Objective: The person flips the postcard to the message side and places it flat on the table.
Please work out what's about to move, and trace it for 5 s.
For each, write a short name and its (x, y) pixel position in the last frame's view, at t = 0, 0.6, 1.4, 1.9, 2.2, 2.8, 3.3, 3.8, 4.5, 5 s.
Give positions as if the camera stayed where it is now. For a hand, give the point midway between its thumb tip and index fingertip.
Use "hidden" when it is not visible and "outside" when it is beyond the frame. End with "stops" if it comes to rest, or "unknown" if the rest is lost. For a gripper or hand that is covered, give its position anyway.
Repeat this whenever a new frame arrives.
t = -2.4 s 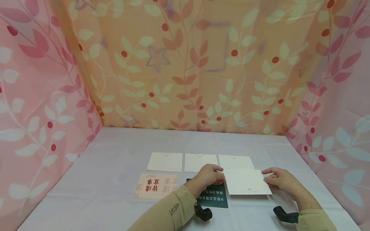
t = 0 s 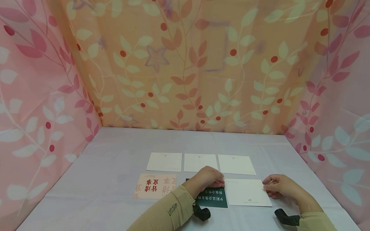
left hand: (224, 178) (224, 177) (211, 171) (201, 169) (195, 169) (186, 171) stops
right hand: (264, 188) (263, 186) (250, 174) (238, 173) (231, 174) (222, 177) (221, 179) stops

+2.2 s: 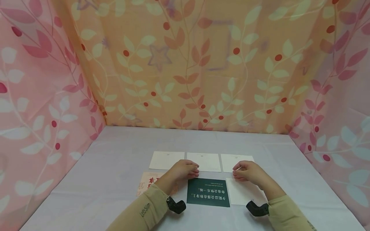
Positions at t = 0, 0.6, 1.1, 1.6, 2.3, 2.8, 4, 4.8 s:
left hand: (197, 168) (189, 170) (186, 171) stops
right hand: (233, 173) (225, 177) (223, 179) stops

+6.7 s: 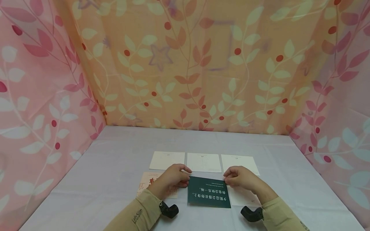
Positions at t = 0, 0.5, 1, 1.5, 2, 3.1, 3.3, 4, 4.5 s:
dark green postcard with white back: (209, 192) (205, 190) (204, 187) (204, 183) (206, 182) (207, 174) (207, 173) (207, 171) (207, 170)
right hand: (223, 181) (222, 180) (221, 180) (221, 181) (223, 180) (225, 174) stops

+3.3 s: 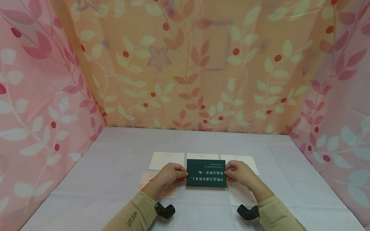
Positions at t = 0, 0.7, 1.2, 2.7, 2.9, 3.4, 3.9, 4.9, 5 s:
dark green postcard with white back: (206, 173) (206, 171) (206, 170) (206, 175) (206, 176) (206, 176) (206, 179) (205, 187) (205, 187)

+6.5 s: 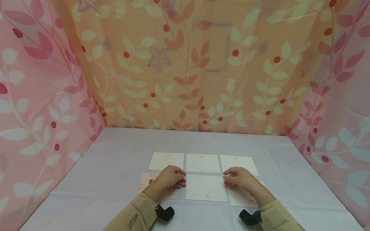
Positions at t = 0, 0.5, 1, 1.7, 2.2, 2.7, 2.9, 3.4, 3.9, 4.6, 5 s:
left hand: (184, 178) (182, 175) (177, 172) (165, 168) (156, 167) (149, 168) (145, 168) (142, 170) stops
right hand: (223, 178) (221, 175) (210, 170) (194, 170) (183, 174) (179, 177) (178, 177) (178, 179) stops

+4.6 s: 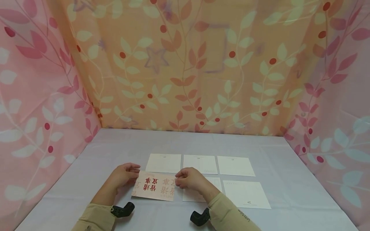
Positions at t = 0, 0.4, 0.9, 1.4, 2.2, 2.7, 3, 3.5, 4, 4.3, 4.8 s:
pink postcard with red characters: (154, 185) (154, 186) (154, 185) (154, 185) (159, 180) (160, 178) (161, 176) (162, 173) stops
left hand: (137, 172) (138, 174) (137, 175) (137, 176) (140, 173) (141, 173) (142, 175) stops
right hand: (174, 181) (174, 182) (175, 182) (175, 181) (177, 182) (178, 179) (179, 178) (180, 175) stops

